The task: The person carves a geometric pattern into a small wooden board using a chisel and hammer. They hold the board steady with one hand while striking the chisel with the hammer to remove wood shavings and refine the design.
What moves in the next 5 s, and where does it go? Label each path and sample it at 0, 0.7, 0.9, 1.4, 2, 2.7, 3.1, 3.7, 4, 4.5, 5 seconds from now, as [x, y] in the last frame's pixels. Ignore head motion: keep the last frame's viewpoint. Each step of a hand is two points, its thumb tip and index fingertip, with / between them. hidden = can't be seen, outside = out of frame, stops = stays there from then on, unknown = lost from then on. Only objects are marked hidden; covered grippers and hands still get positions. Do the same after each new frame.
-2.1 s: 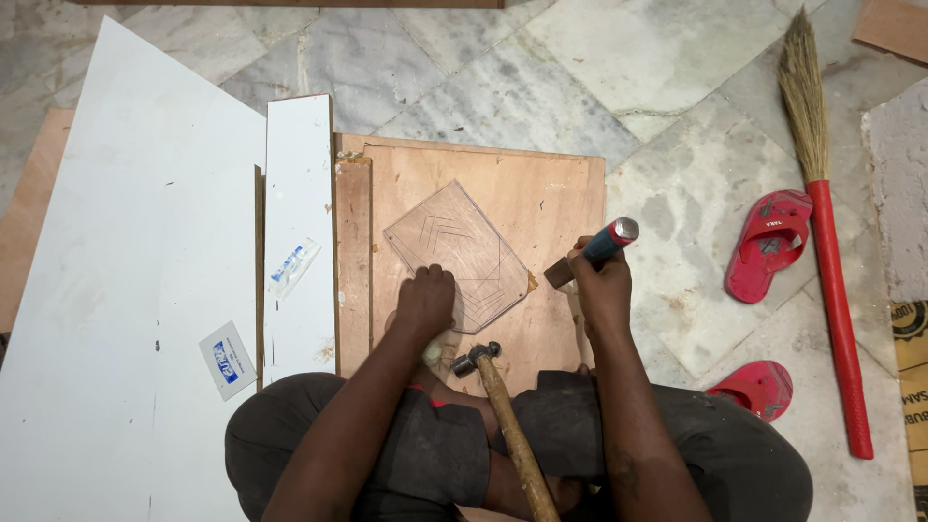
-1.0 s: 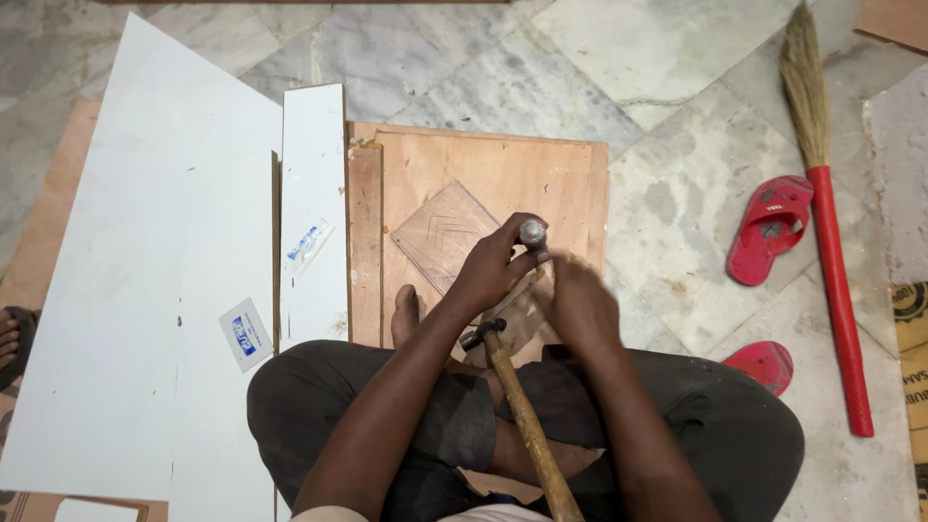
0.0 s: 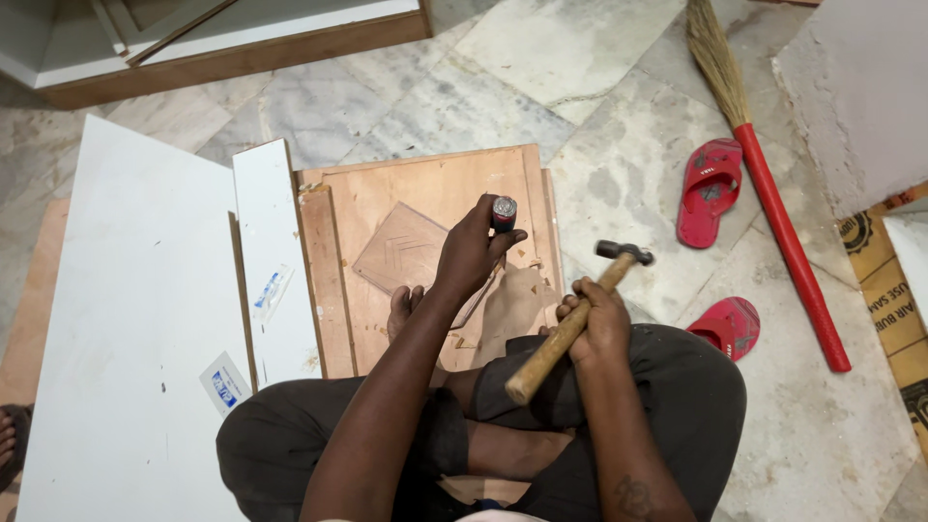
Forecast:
chisel with blue and red handle: [503, 226] [516, 226] [520, 229] [510, 224] [517, 213] [518, 220] [520, 223] [460, 203] [495, 212] [502, 210] [505, 213]
ball-peen hammer with wooden handle: [574, 322] [563, 324] [578, 309] [573, 323] [588, 310] [588, 305] [679, 292] [600, 314] [592, 313] [585, 312] [639, 267]
left hand: [525, 234]/[500, 213] [534, 238]/[517, 214] [538, 243]/[523, 216] [528, 235]/[511, 215] [538, 222]/[520, 204] [539, 233]/[521, 215] [539, 237]/[524, 216] [464, 191]/[455, 186] [502, 217]/[501, 198] [523, 219]/[509, 200] [526, 222]/[508, 205]
right hand: [583, 281]/[582, 289] [567, 275]/[569, 265] [578, 269]/[577, 251] [561, 289]/[556, 277] [587, 267]/[581, 266] [585, 266]/[580, 263] [643, 295]/[651, 279] [610, 269]/[601, 260] [593, 272]/[585, 259] [576, 280]/[574, 268] [599, 279]/[606, 261]

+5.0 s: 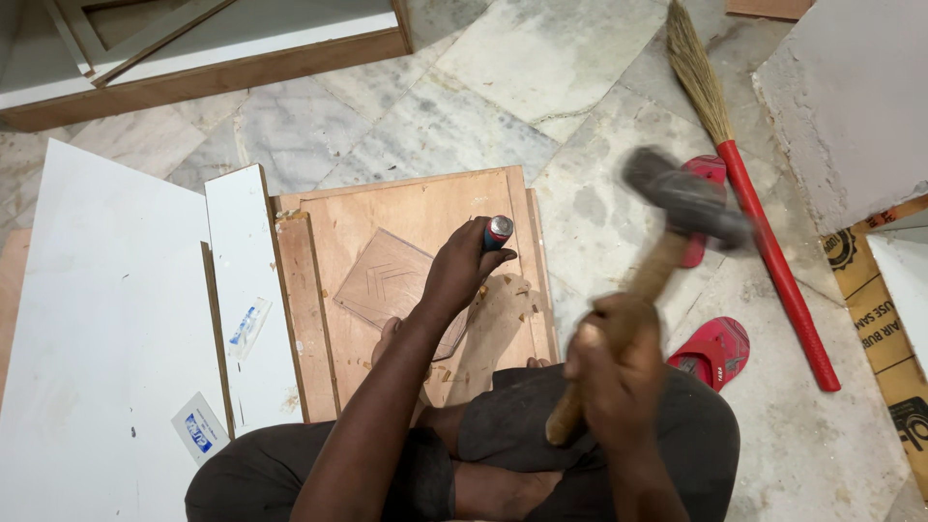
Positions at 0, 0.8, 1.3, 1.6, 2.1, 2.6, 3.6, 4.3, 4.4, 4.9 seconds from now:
chisel with blue and red handle: [492, 244] [479, 243] [501, 256] [495, 253] [472, 240] [504, 257] [434, 250] [490, 247] stops
ball-peen hammer with wooden handle: [631, 309] [588, 337] [684, 357] [573, 360] [595, 345] [595, 336] [576, 366] [568, 364] stops
left hand: [513, 253]/[494, 234] [502, 248]/[484, 231] [522, 268]/[507, 246] [517, 261]/[502, 238] [488, 239]/[477, 228] [523, 272]/[507, 244] [450, 249]/[436, 239] [492, 255]/[494, 237] [493, 257]/[494, 240] [500, 254]/[489, 234]
right hand: [590, 326]/[596, 306] [573, 307]/[574, 297] [618, 365]/[626, 336] [552, 327]/[548, 318] [579, 306]/[582, 308] [575, 319]/[578, 310] [575, 314]/[570, 315] [549, 332]/[551, 318] stops

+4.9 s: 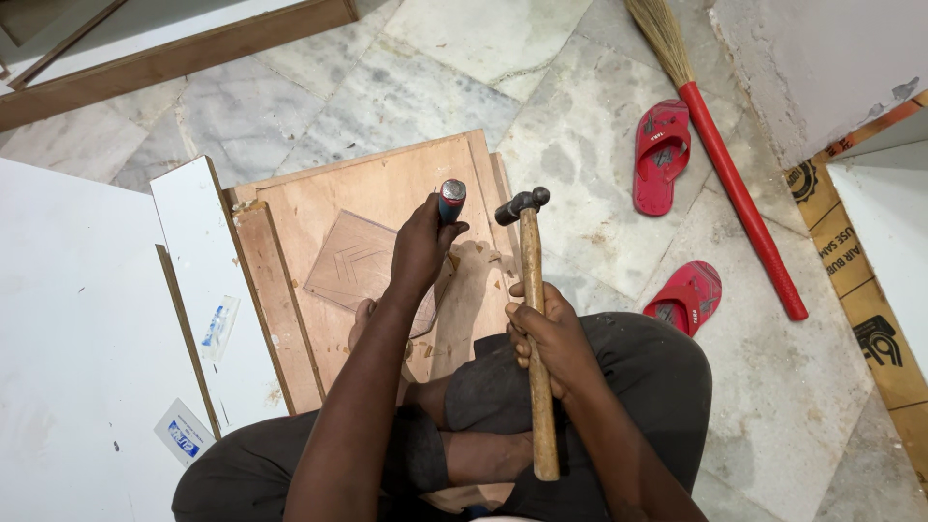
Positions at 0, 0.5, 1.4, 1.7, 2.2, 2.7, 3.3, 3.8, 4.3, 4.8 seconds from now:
chisel with blue and red handle: [448, 215] [449, 218] [447, 216] [455, 222] [391, 216] [445, 216] [454, 225] [390, 225] [449, 224] [454, 229]
ball-peen hammer with wooden handle: [535, 334] [529, 281] [548, 284] [666, 290] [551, 308] [548, 308] [647, 277] [555, 314] [548, 316] [646, 271]
left hand: [460, 226]/[447, 207] [457, 229]/[444, 210] [457, 228]/[450, 212] [470, 233]/[456, 215] [403, 212]/[394, 205] [451, 229]/[448, 210] [471, 237]/[455, 225] [404, 219]/[394, 211] [458, 234]/[454, 221] [462, 242]/[455, 224]
right hand: [510, 305]/[511, 291] [499, 294]/[506, 267] [531, 256]/[526, 243] [599, 327]/[600, 278] [538, 265]/[532, 278] [531, 266]/[526, 279] [581, 317]/[572, 293] [540, 277]/[537, 291] [531, 282]/[527, 295] [605, 319]/[598, 298]

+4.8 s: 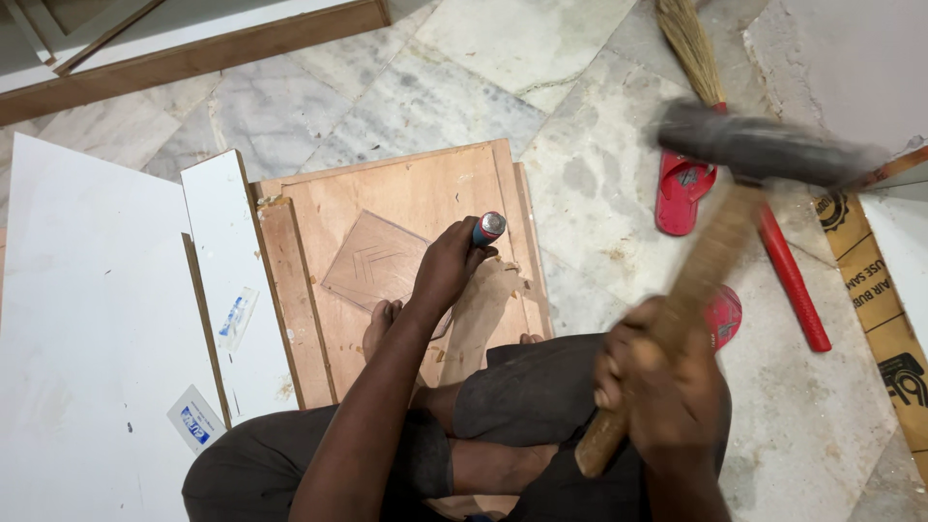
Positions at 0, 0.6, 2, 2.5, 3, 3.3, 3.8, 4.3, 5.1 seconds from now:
chisel with blue and red handle: [480, 239] [436, 230] [485, 245] [437, 220] [485, 241] [483, 242] [489, 247] [424, 216] [484, 230]
ball-peen hammer with wooden handle: [684, 297] [580, 340] [590, 327] [572, 351] [569, 353] [569, 354] [579, 342] [570, 361] [577, 359]
left hand: [487, 253]/[481, 234] [450, 232]/[440, 220] [493, 258]/[488, 238] [453, 221]/[444, 212] [487, 254]/[490, 231] [491, 256]/[489, 235] [494, 261]/[492, 237] [437, 216]/[428, 209] [496, 243]/[487, 225]
right hand: [640, 343]/[632, 321] [565, 306]/[561, 321] [562, 348]/[560, 358] [558, 313]/[551, 330] [557, 316]/[548, 328] [555, 317]/[551, 334] [562, 353]/[558, 358] [557, 321]/[549, 335] [561, 322]/[556, 339]

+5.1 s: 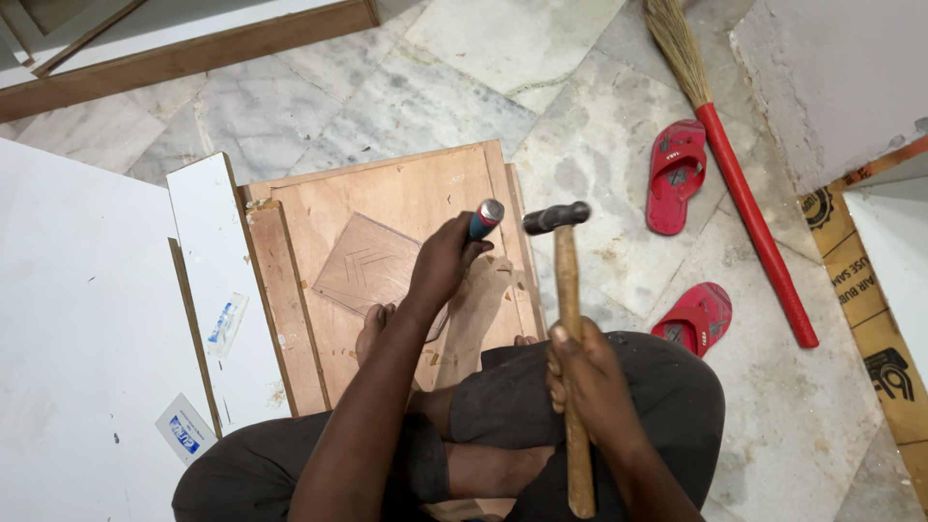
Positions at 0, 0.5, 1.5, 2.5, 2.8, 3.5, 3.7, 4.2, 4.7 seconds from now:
chisel with blue and red handle: [477, 231] [474, 236] [460, 223] [405, 224] [435, 217] [471, 231] [454, 230] [451, 231] [486, 243]
ball-peen hammer with wooden handle: [573, 360] [564, 341] [573, 345] [595, 338] [588, 339] [728, 340] [566, 339] [570, 342] [653, 299]
left hand: [489, 244]/[480, 225] [487, 253]/[479, 234] [466, 233]/[464, 207] [415, 216]/[410, 213] [448, 215]/[437, 206] [485, 244]/[471, 232] [471, 239]/[461, 222] [462, 239]/[455, 225] [498, 256]/[487, 236]
right hand: [557, 323]/[551, 340] [544, 327]/[547, 331] [556, 312]/[549, 324] [582, 297]/[577, 315] [572, 300]/[565, 315] [622, 351]/[627, 322] [539, 310]/[541, 321] [551, 301]/[546, 314] [627, 340]/[616, 317]

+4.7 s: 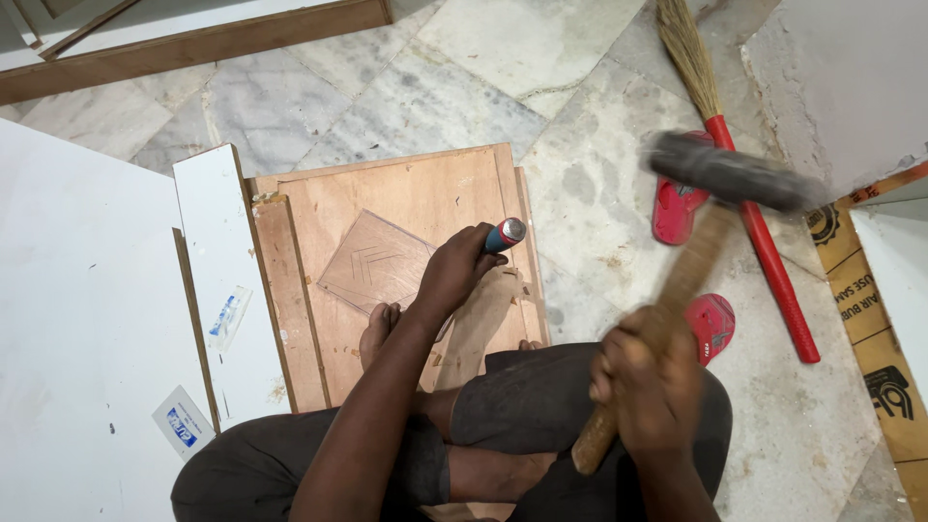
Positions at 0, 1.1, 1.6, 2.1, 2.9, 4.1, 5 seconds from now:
chisel with blue and red handle: [492, 246] [478, 240] [486, 246] [437, 230] [487, 249] [468, 220] [485, 233]
ball-peen hammer with wooden handle: [664, 310] [574, 357] [719, 377] [584, 350] [578, 347] [573, 363] [635, 339]
left hand: [504, 260]/[493, 239] [483, 254]/[483, 241] [501, 262]/[487, 246] [454, 232]/[446, 222] [501, 264]/[492, 243] [481, 228]/[472, 213] [498, 249]/[486, 230]
right hand: [637, 351]/[625, 326] [561, 316]/[550, 327] [607, 386]/[608, 379] [570, 310]/[561, 321] [564, 309]/[554, 320] [558, 321]/[549, 332] [625, 347]/[605, 330]

